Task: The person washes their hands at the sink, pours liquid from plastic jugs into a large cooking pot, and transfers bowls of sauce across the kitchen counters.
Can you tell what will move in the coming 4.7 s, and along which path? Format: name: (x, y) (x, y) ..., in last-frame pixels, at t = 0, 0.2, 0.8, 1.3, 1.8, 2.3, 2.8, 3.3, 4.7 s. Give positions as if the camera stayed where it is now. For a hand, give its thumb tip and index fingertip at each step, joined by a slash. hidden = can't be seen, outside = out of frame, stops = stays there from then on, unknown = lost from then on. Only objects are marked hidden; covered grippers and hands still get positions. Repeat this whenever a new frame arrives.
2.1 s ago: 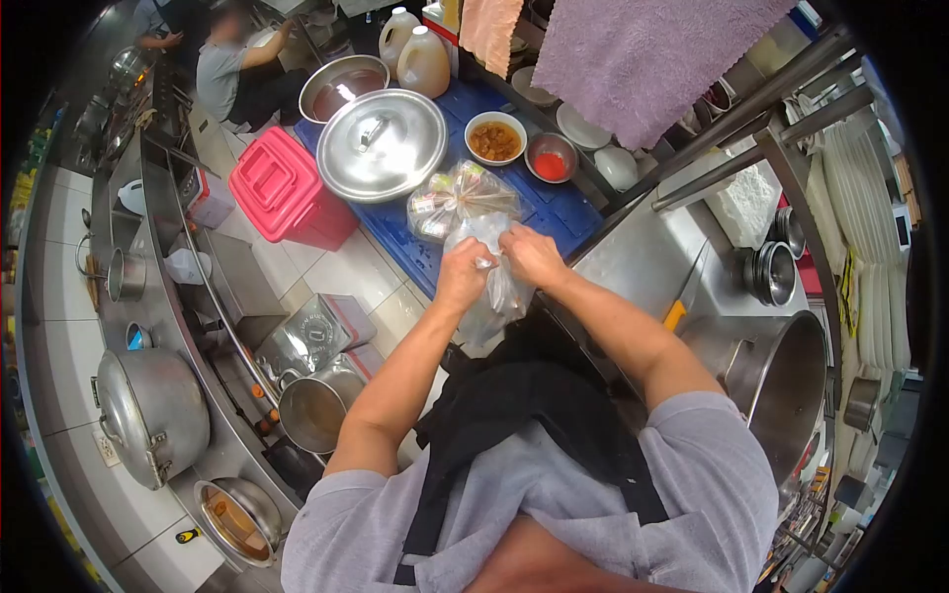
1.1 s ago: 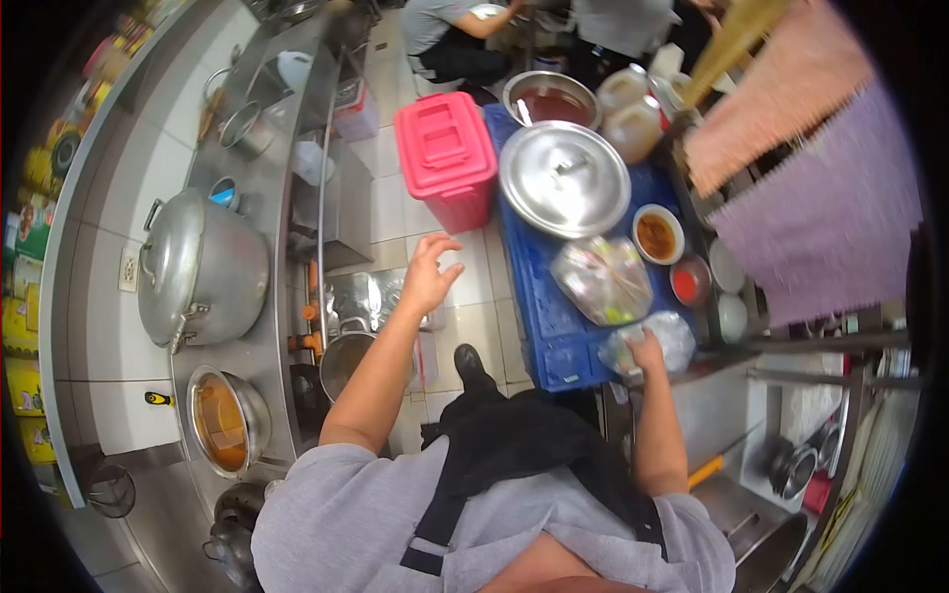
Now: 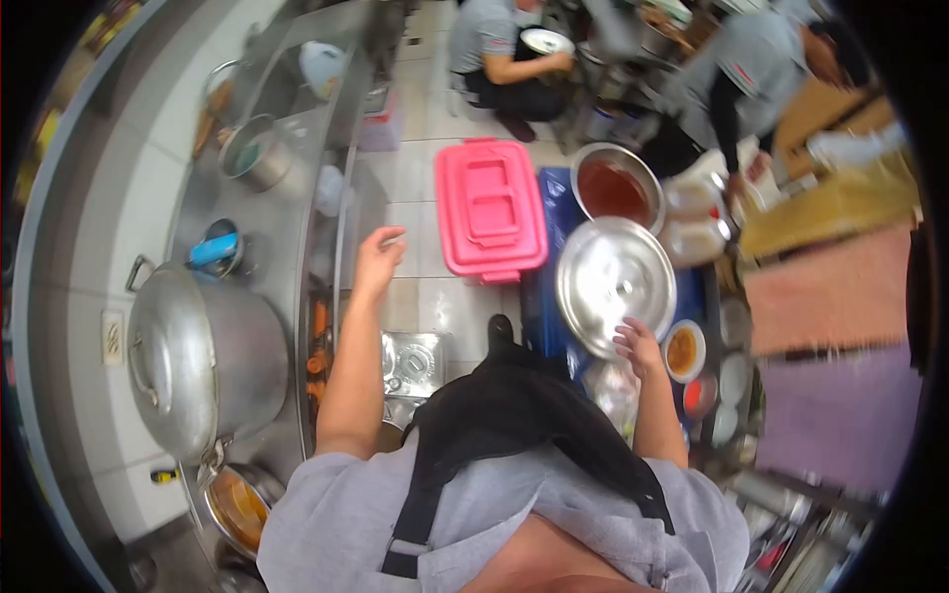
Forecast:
chrome gooseneck faucet: (216, 82) (216, 82) (213, 82) (213, 89) (212, 101) (212, 101) (212, 101) (211, 100) (240, 67)
left hand: (404, 242)/(403, 229) (386, 174)/(382, 166) (259, 94)/(248, 95) (257, 83)/(247, 87) (280, 93)/(280, 98) (258, 63)/(266, 66) (272, 91)/(273, 97) (232, 111)/(240, 113) (435, 142)/(433, 137)
right hand: (626, 330)/(624, 320) (626, 258)/(622, 249) (568, 155)/(564, 152) (308, 69)/(303, 71) (291, 77)/(288, 81) (255, 73)/(253, 80) (270, 76)/(271, 78) (314, 88)/(309, 83) (641, 277)/(639, 275)

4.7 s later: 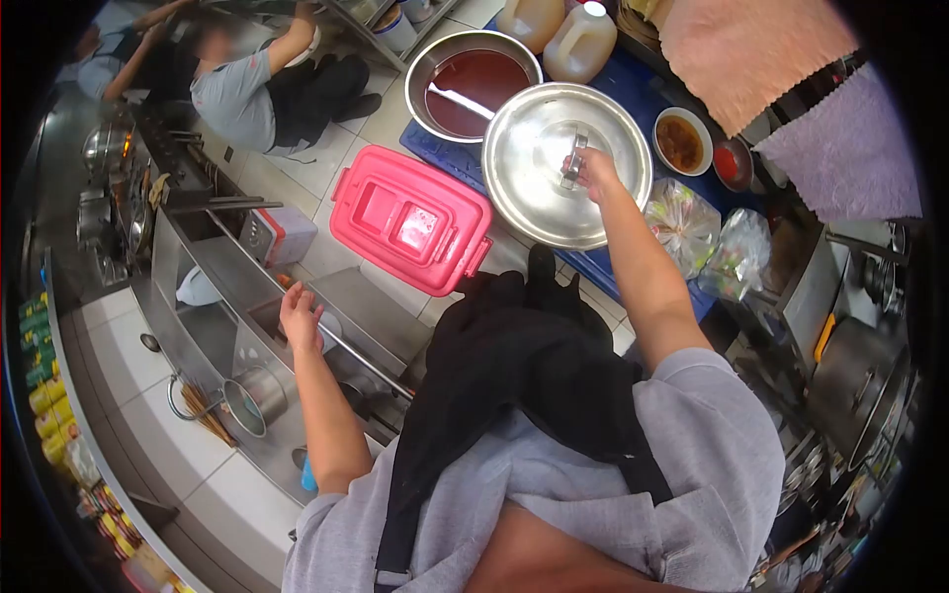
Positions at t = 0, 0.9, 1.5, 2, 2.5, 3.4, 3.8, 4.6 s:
round steel lid: (566, 165) (374, 237) (399, 219) (403, 218) (413, 226) stops
plastic vinegar jug: (580, 44) (580, 44) (580, 44) (580, 44) (591, 39) (733, 301) (748, 436) (785, 500)
white jug cap: (593, 10) (593, 10) (593, 10) (593, 10) (595, 12) (767, 270) (799, 452) (816, 517)
left hand: (305, 290)/(300, 283) (357, 286)/(340, 268) (394, 237)/(386, 226) (390, 250)/(373, 241) (389, 353)/(378, 342) (752, 276)/(791, 260) (783, 452)/(802, 437) (812, 500)/(806, 514)
right hand: (574, 154)/(570, 153) (346, 246)/(352, 237) (374, 233)/(385, 217) (575, 61)/(584, 61) (569, 26)/(569, 36) (746, 326)/(746, 314) (757, 450)/(757, 441) (790, 508)/(790, 507)

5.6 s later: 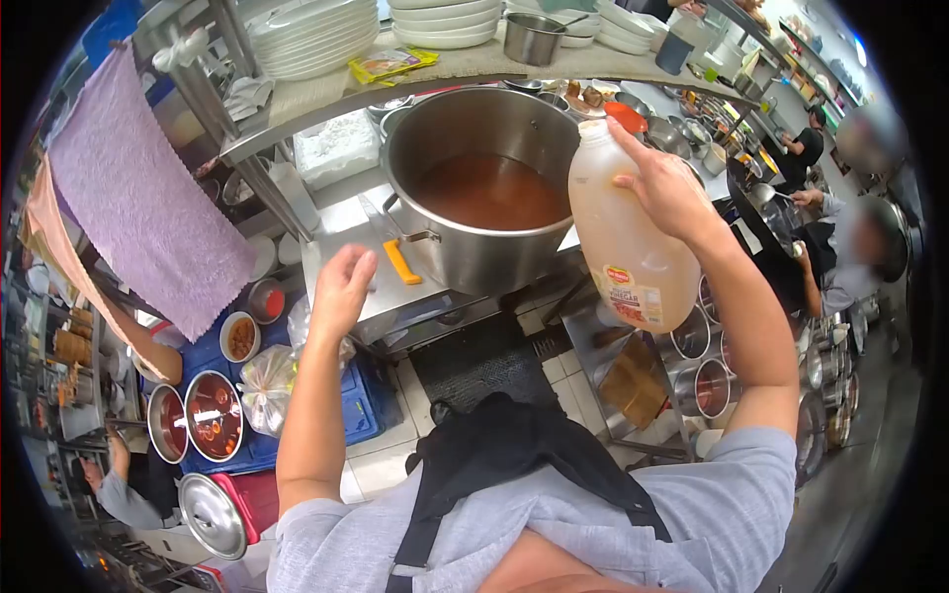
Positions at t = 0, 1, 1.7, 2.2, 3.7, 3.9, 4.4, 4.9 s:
plastic vinegar jug: (630, 234) (660, 277) (656, 286) (657, 294) (651, 304) (656, 306) (658, 303) (665, 294)
white jug cap: hidden (427, 452) (408, 489) (398, 509) (419, 532) (419, 532) (418, 528) (428, 530)
left hand: (373, 256)/(374, 262) (411, 430)/(415, 443) (419, 528)/(425, 538) (383, 491)/(391, 500) (405, 516)/(414, 524) (405, 515)/(414, 524) (405, 511)/(414, 520) (415, 512)/(425, 521)
right hand: (622, 180)/(614, 125) (620, 225)/(600, 179) (619, 228)/(603, 189) (615, 232)/(628, 223) (609, 250)/(596, 216) (601, 247)/(620, 236) (600, 241)/(610, 225) (601, 241)/(603, 223)

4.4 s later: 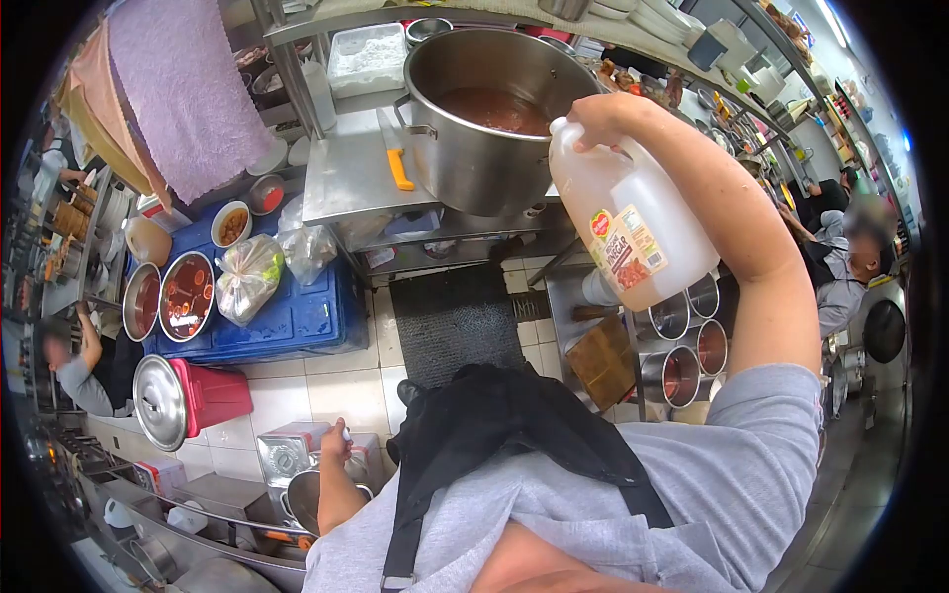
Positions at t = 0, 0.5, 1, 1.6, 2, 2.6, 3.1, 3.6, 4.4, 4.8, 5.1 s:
plastic vinegar jug: (630, 219) (638, 208) (644, 201) (651, 194) (650, 196) (650, 193) (632, 190) (588, 126) (575, 124) stops
white jug cap: (347, 434) (358, 439) (362, 445) (366, 452) (365, 430) (368, 445) (357, 437) (362, 464) (358, 447) stops
left hand: (340, 418)/(347, 431) (350, 422)/(358, 435) (354, 432)/(362, 443) (360, 439)/(368, 448) (359, 415)/(365, 427) (362, 431)/(370, 443) (348, 421)/(357, 433) (354, 451)/(365, 460) (349, 432)/(360, 443) stops
right hand: (580, 148)/(594, 140) (580, 144)/(587, 136) (580, 142)/(587, 135) (587, 137)/(588, 134) (590, 137)/(590, 134) (589, 138)/(589, 133) (581, 127)/(579, 110) (541, 64)/(540, 48) (525, 60)/(534, 50) stops

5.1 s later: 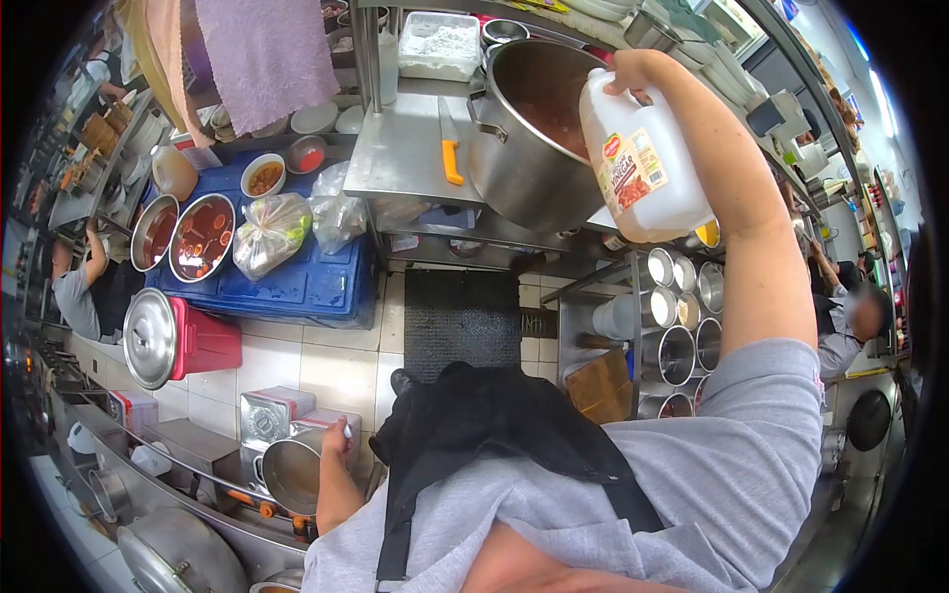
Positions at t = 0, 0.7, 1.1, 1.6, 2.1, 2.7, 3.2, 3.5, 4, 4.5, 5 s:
white jug cap: (347, 431) (322, 414) (308, 406) (329, 403) (334, 410) (336, 416) stops
left hand: (342, 415)/(348, 428) (318, 397)/(325, 410) (305, 388)/(311, 401) (325, 384)/(331, 398) (329, 393)/(337, 406) (331, 399)/(338, 411) (325, 397)/(335, 409) stops
right hand: (608, 91)/(618, 84) (619, 101)/(611, 78) (621, 105)/(612, 83) (629, 107)/(611, 92) (624, 106)/(605, 94) (628, 104)/(608, 82) (624, 108)/(600, 85) (622, 108)/(595, 87) (618, 107)/(591, 88) (616, 108)/(587, 88) (622, 115)/(588, 96)

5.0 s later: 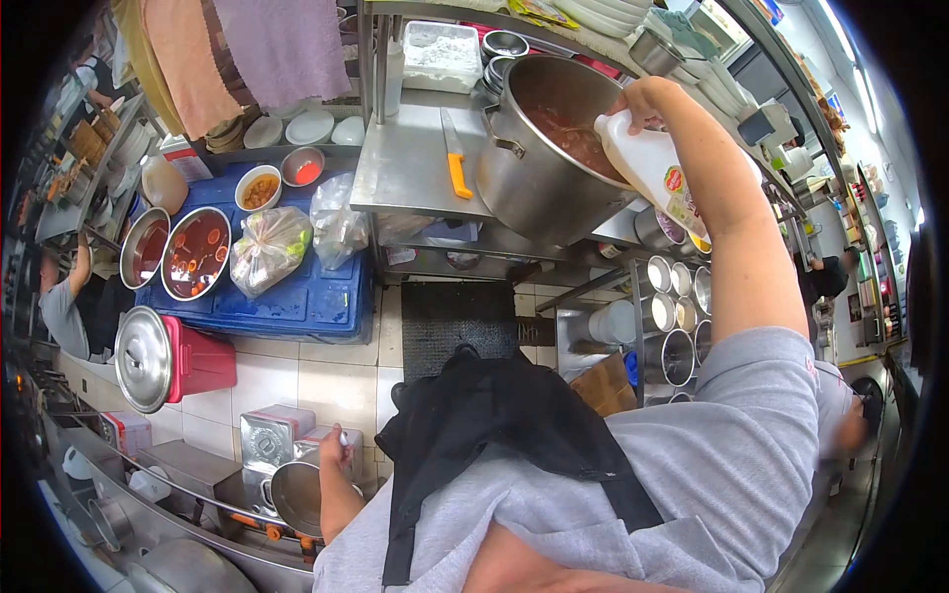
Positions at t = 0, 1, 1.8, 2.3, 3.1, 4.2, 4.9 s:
plastic vinegar jug: (657, 169) (691, 156) (689, 131) (695, 133) (370, 271) (265, 206) (177, 168)
white jug cap: (344, 439) (350, 442) (353, 443) (359, 442) (309, 240) hidden (181, 146)
left hand: (336, 424)/(345, 434) (342, 426)/(350, 438) (346, 429)/(354, 440) (353, 428)/(359, 438) (317, 247)/(312, 231) (232, 194)/(233, 180) (144, 179)/(132, 180)
right hand: (638, 136)/(604, 116) (651, 144)/(616, 126) (614, 141)/(605, 133) (630, 132)/(606, 121) (369, 266)/(376, 238) (258, 209)/(263, 190) (181, 162)/(188, 156)

